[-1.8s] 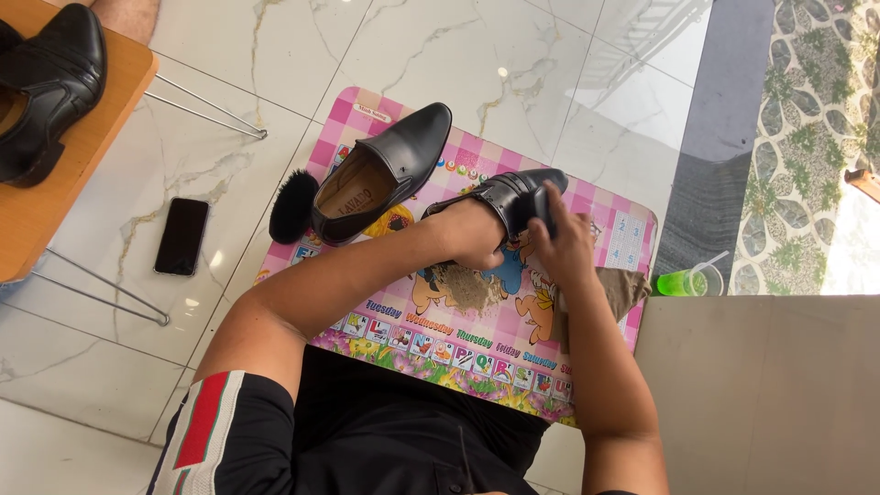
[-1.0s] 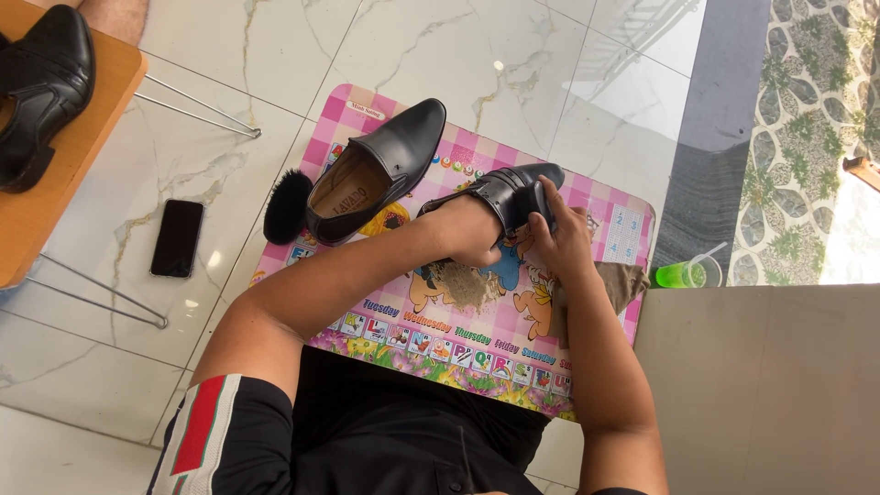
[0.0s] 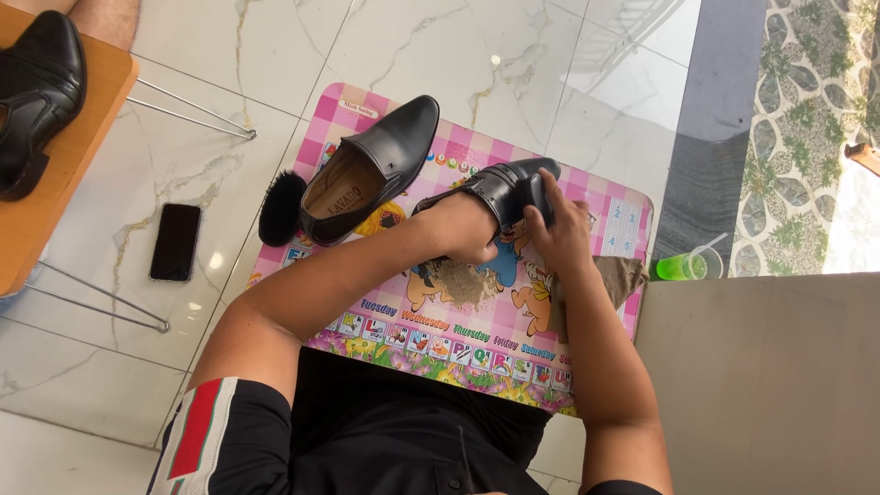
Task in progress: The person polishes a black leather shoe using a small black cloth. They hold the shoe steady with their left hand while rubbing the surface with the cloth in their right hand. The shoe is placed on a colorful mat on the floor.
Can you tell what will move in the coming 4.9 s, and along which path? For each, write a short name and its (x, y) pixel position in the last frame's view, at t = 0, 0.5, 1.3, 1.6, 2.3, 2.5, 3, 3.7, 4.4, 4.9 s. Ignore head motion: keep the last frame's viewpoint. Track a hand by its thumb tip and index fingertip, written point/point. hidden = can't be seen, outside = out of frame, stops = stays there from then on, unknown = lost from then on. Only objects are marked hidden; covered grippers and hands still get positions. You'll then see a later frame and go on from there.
small black polishing brush: (535, 195) (519, 212) (534, 192) (522, 203) (519, 209) (520, 208) (529, 199) (512, 214) (534, 196) (523, 202)
right hand: (526, 211)/(542, 171) (513, 234)/(524, 184) (531, 207)/(542, 172) (520, 222)/(530, 177) (515, 231)/(523, 184) (516, 227)/(524, 181) (527, 213)/(538, 172) (506, 237)/(519, 188) (529, 212)/(542, 170) (520, 218)/(535, 177)

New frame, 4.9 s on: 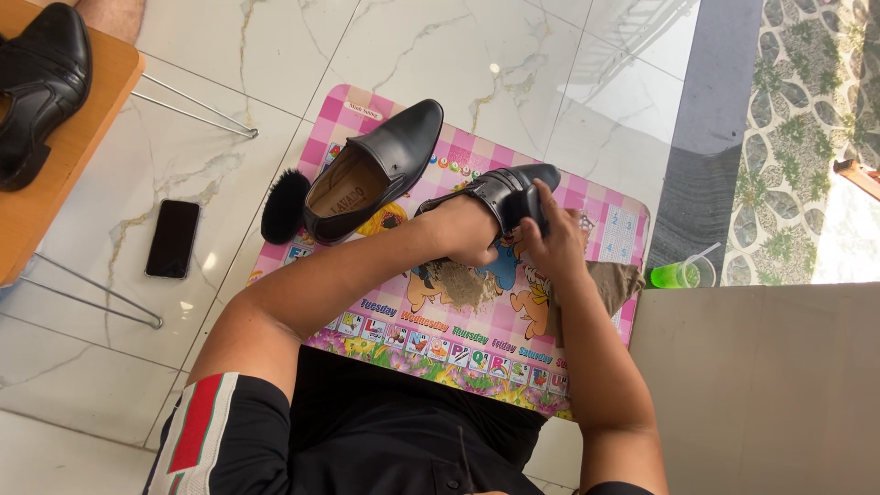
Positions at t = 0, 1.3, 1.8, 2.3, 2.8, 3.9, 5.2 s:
small black polishing brush: (527, 206) (525, 210) (528, 205) (528, 206) (522, 212) (516, 221) (513, 224)
right hand: (524, 221)/(538, 182) (526, 226)/(535, 184) (528, 221)/(537, 180) (527, 223)/(539, 180) (520, 227)/(531, 184) (510, 241)/(520, 192) (505, 243)/(519, 194)

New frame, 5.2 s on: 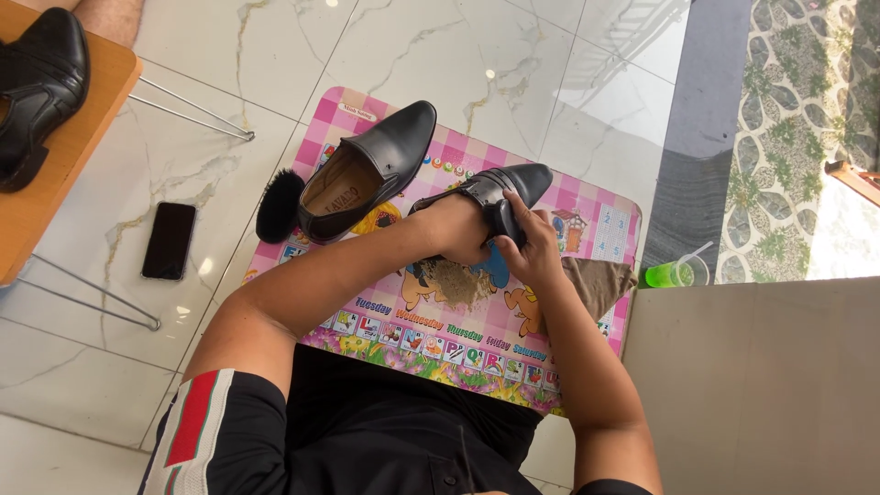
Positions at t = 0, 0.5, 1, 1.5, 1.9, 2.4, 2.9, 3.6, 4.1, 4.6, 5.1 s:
small black polishing brush: (503, 221) (502, 222) (510, 215) (512, 210) (509, 216) (511, 211) (520, 205) (507, 223) (498, 227) (501, 220) (502, 221)
right hand: (496, 239)/(509, 192) (494, 241)/(506, 192) (504, 235)/(511, 188) (509, 227)/(516, 186) (501, 237)/(508, 189) (508, 229)/(515, 184) (517, 222)/(524, 182) (501, 244)/(509, 195) (492, 252)/(500, 195) (498, 243)/(506, 190) (498, 244)/(507, 193)

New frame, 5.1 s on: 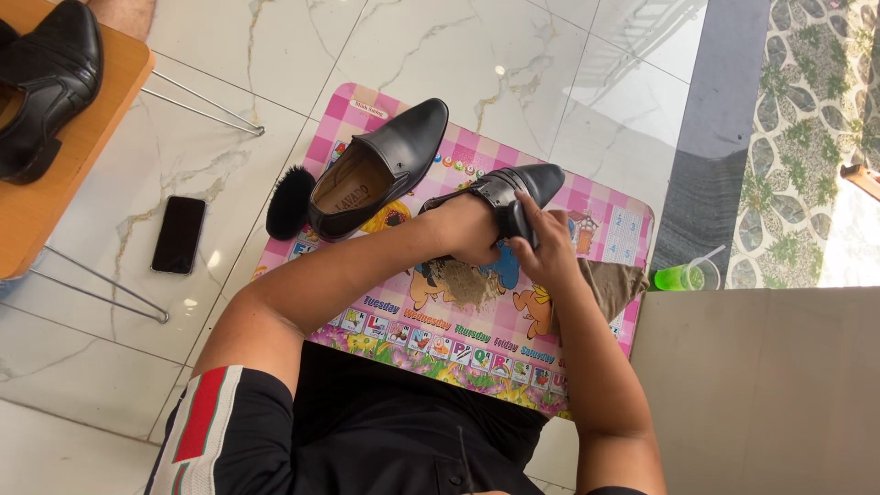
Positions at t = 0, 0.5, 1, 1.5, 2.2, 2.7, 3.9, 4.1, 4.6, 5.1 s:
small black polishing brush: (514, 221) (519, 218) (523, 214) (523, 214) (523, 210) (520, 214) (533, 204) (511, 224) (519, 217) (521, 210)
right hand: (509, 245)/(519, 193) (513, 241)/(523, 189) (511, 238)/(520, 186) (513, 236)/(525, 186) (517, 227)/(532, 185) (518, 230)/(530, 186) (525, 224)/(539, 180) (504, 244)/(518, 194) (518, 236)/(527, 190) (520, 227)/(530, 184)

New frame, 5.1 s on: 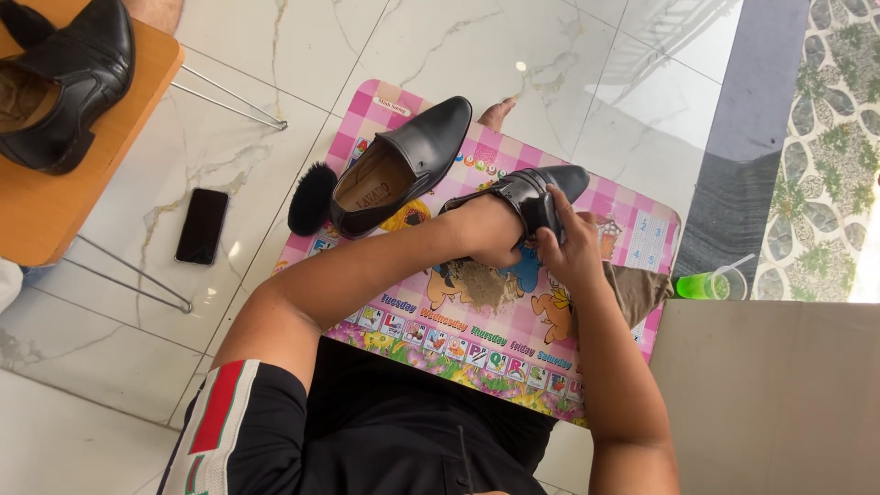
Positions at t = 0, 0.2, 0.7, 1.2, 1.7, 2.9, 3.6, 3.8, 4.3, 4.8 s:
black leather loafer with strap: (524, 195) (518, 198) (551, 218) (548, 204) (539, 203) (544, 201) (521, 197) (525, 195) (531, 196) (533, 192)
small black polishing brush: (543, 213) (543, 212) (571, 244) (598, 214) (554, 226) (564, 224) (559, 210) (549, 219) (552, 216) (570, 196)
left hand: (518, 247)/(496, 246) (518, 247)/(496, 245) (552, 270)/(560, 267) (540, 265)/(539, 259) (545, 253)/(574, 219) (537, 271)/(541, 247) (522, 251)/(529, 224) (526, 242)/(508, 249) (530, 249)/(509, 246) (524, 244)/(503, 242)
right hand: (541, 230)/(554, 187) (535, 230)/(551, 187) (572, 258)/(583, 215) (613, 238)/(622, 222) (556, 241)/(564, 201) (560, 241)/(574, 199) (559, 224)/(573, 186) (550, 235)/(558, 192) (545, 231)/(560, 189) (561, 209)/(581, 174)

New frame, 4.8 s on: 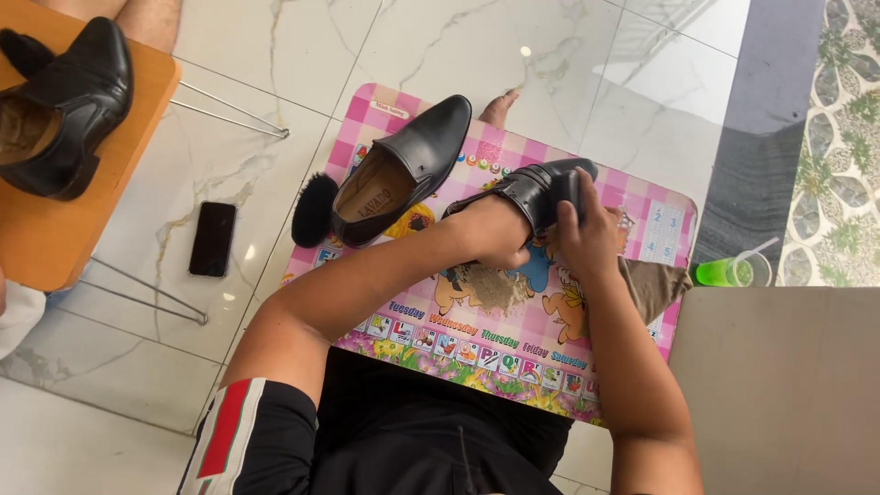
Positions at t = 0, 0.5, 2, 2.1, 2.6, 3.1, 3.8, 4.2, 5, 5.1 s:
small black polishing brush: (569, 194) (551, 209) (568, 196) (552, 202) (532, 218) (567, 193) (533, 222) (538, 219) (538, 221) (544, 214)
right hand: (561, 208)/(580, 170) (552, 230)/(557, 188) (561, 206)/(579, 175) (542, 217)/(563, 177) (525, 240)/(537, 187) (560, 207)/(570, 174) (527, 244)/(541, 191) (532, 234)/(550, 188) (534, 244)/(543, 195) (539, 232)/(545, 186)

